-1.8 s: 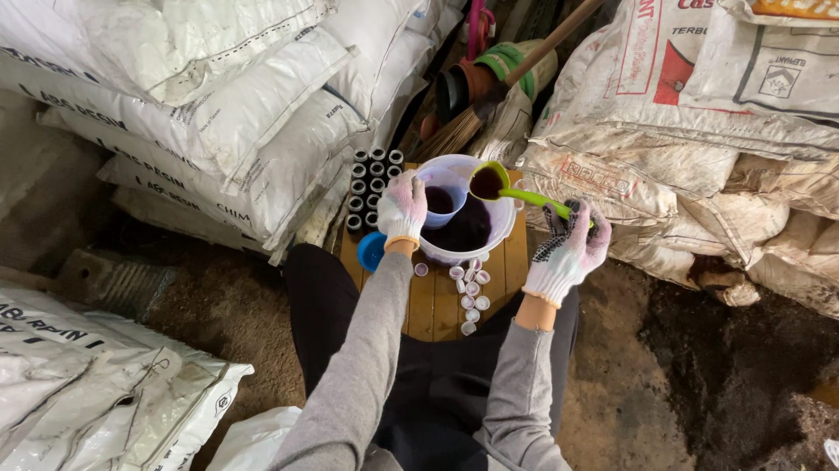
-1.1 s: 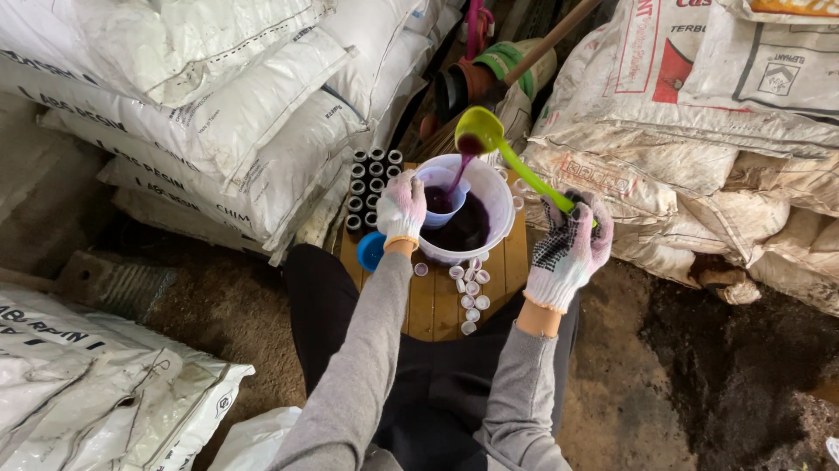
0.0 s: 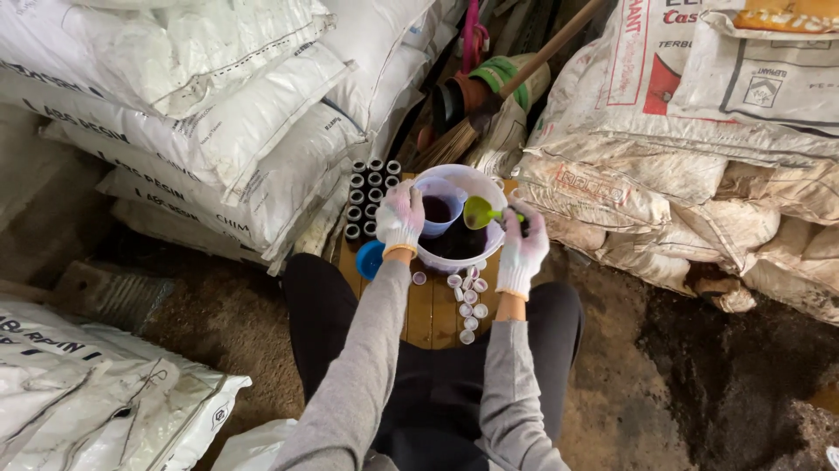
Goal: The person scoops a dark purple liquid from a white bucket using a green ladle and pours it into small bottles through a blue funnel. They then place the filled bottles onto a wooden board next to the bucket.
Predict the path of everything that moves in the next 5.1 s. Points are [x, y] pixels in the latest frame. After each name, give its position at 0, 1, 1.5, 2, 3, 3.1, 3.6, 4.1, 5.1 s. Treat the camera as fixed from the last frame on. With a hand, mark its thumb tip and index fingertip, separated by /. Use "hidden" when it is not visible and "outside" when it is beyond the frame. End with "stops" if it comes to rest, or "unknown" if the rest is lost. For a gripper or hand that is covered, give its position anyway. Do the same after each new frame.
green plastic ladle: [494, 215] [489, 226] [491, 222] [495, 225] [501, 202] [500, 196] [505, 169] [518, 188] [470, 222]
right hand: [511, 211]/[518, 203] [497, 217]/[503, 210] [507, 214]/[517, 208] [537, 215]/[544, 215] [573, 209]/[581, 222] [570, 207]/[577, 220] [570, 214]/[583, 215] [559, 211]/[570, 213] [465, 225]/[472, 216]

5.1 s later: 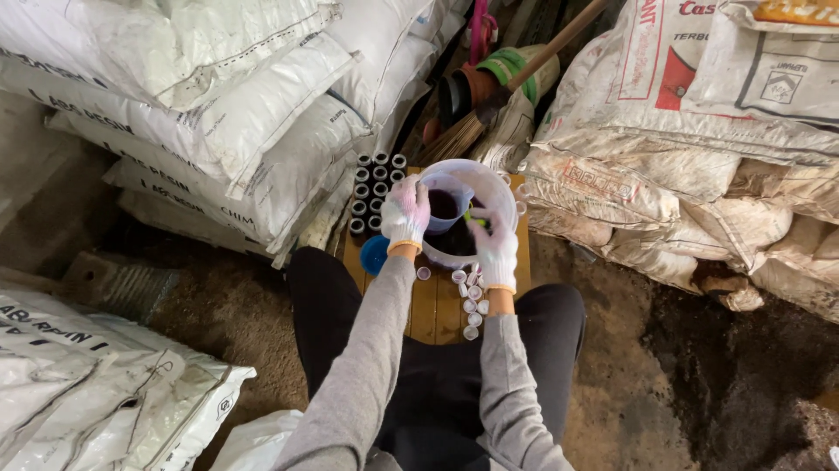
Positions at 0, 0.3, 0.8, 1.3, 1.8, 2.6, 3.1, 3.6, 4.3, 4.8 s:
green plastic ladle: [473, 218] [473, 228] [465, 234] [465, 239] [462, 243] [478, 229] [463, 238] [471, 216] [451, 244] [459, 246]
right hand: [468, 222]/[476, 213] [463, 230]/[469, 220] [456, 233]/[459, 222] [449, 244]/[451, 233] [443, 247]/[443, 239] [446, 236]/[451, 234] [451, 231]/[454, 232] [453, 230]/[455, 229] [452, 232]/[457, 236] [440, 250]/[449, 244]

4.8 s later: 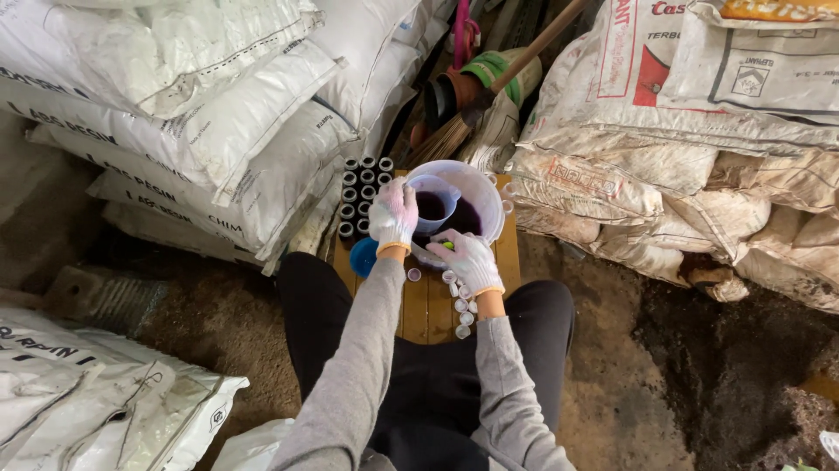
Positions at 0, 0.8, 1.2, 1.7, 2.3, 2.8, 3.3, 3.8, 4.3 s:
green plastic ladle: [448, 245] [471, 222] [475, 240] [495, 228] [510, 197] [489, 187] [478, 182] [481, 187] [499, 203]
right hand: [430, 248]/[438, 242] [455, 227]/[457, 219] [506, 216]/[501, 221] [565, 204]/[558, 209] [581, 203]/[575, 208] [547, 199]/[541, 198] [520, 213]/[521, 206] [508, 221]/[505, 216] [524, 209]/[522, 204]

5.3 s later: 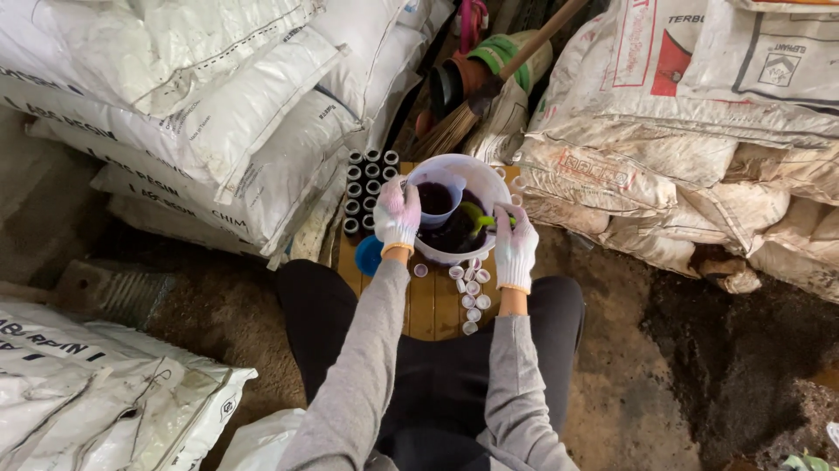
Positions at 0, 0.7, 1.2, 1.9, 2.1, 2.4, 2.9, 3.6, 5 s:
green plastic ladle: [484, 221] [494, 218] [515, 209] [505, 182] [504, 175] [503, 173] [497, 206] [498, 223] [498, 179]
right hand: [498, 211]/[499, 205] [520, 208]/[518, 204] [589, 214]/[584, 213] [562, 205]/[560, 209] [561, 208]/[561, 209] [560, 216]/[557, 213] [522, 208]/[519, 204] [543, 214]/[539, 211] [564, 213]/[561, 209]

